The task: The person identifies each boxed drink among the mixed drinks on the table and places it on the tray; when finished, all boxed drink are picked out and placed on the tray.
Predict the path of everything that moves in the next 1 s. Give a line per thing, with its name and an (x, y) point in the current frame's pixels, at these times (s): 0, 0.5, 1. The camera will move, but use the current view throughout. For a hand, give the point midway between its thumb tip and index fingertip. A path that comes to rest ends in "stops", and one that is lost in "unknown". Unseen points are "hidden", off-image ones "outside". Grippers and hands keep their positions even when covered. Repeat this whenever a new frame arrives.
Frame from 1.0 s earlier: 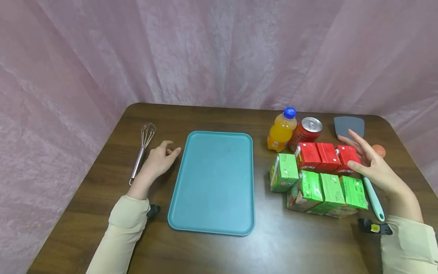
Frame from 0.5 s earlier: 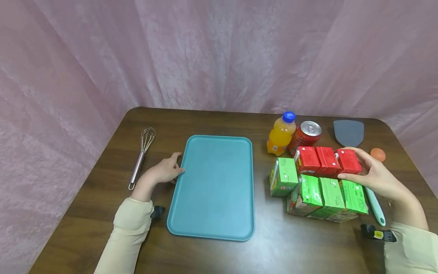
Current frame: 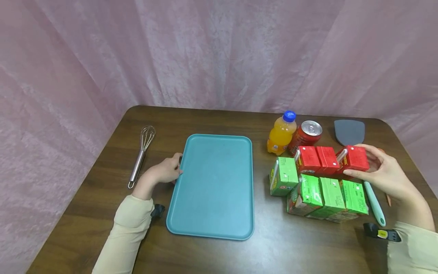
red drink carton: (352, 161) (364, 151) (382, 121)
right hand: (343, 159) (367, 146) (390, 116)

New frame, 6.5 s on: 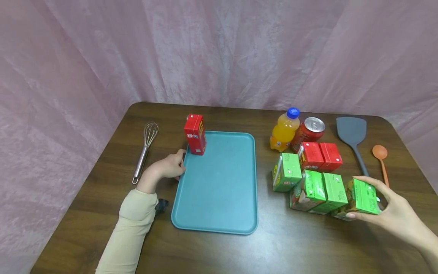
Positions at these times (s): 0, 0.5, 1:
green pineapple juice carton: (359, 199) (394, 184) (371, 153)
right hand: (350, 193) (388, 178) (368, 148)

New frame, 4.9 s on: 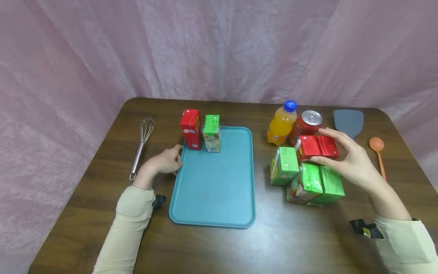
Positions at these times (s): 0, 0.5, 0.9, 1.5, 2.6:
red drink carton: (327, 148) (327, 148) (327, 148) (342, 142) (297, 108)
right hand: (313, 146) (318, 145) (318, 150) (342, 139) (300, 105)

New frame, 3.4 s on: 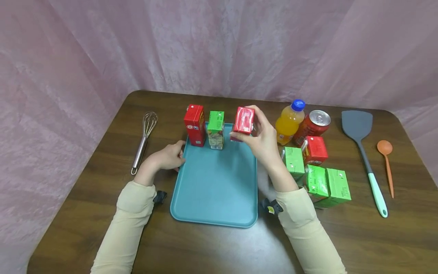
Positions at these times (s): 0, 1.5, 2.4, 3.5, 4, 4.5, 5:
right hand: (236, 120) (240, 119) (273, 123) (331, 183) (331, 187) unknown

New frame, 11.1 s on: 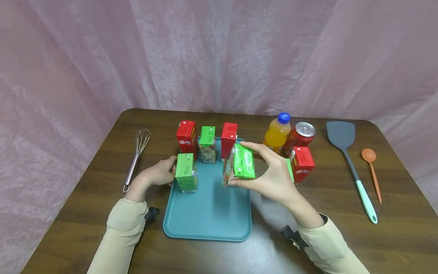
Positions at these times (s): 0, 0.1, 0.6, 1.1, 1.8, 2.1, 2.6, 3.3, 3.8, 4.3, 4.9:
green peach juice carton: (239, 164) (233, 163) (216, 168) (212, 170) stops
red drink carton: (302, 164) (302, 164) (302, 164) (302, 164) (302, 164) (302, 164) (302, 164) (303, 162) (305, 164) (314, 158) (323, 136)
right hand: (235, 163) (228, 161) (208, 162) (204, 165) (226, 164) (255, 162) (290, 159) (293, 157) (298, 160) (313, 154) (328, 133)

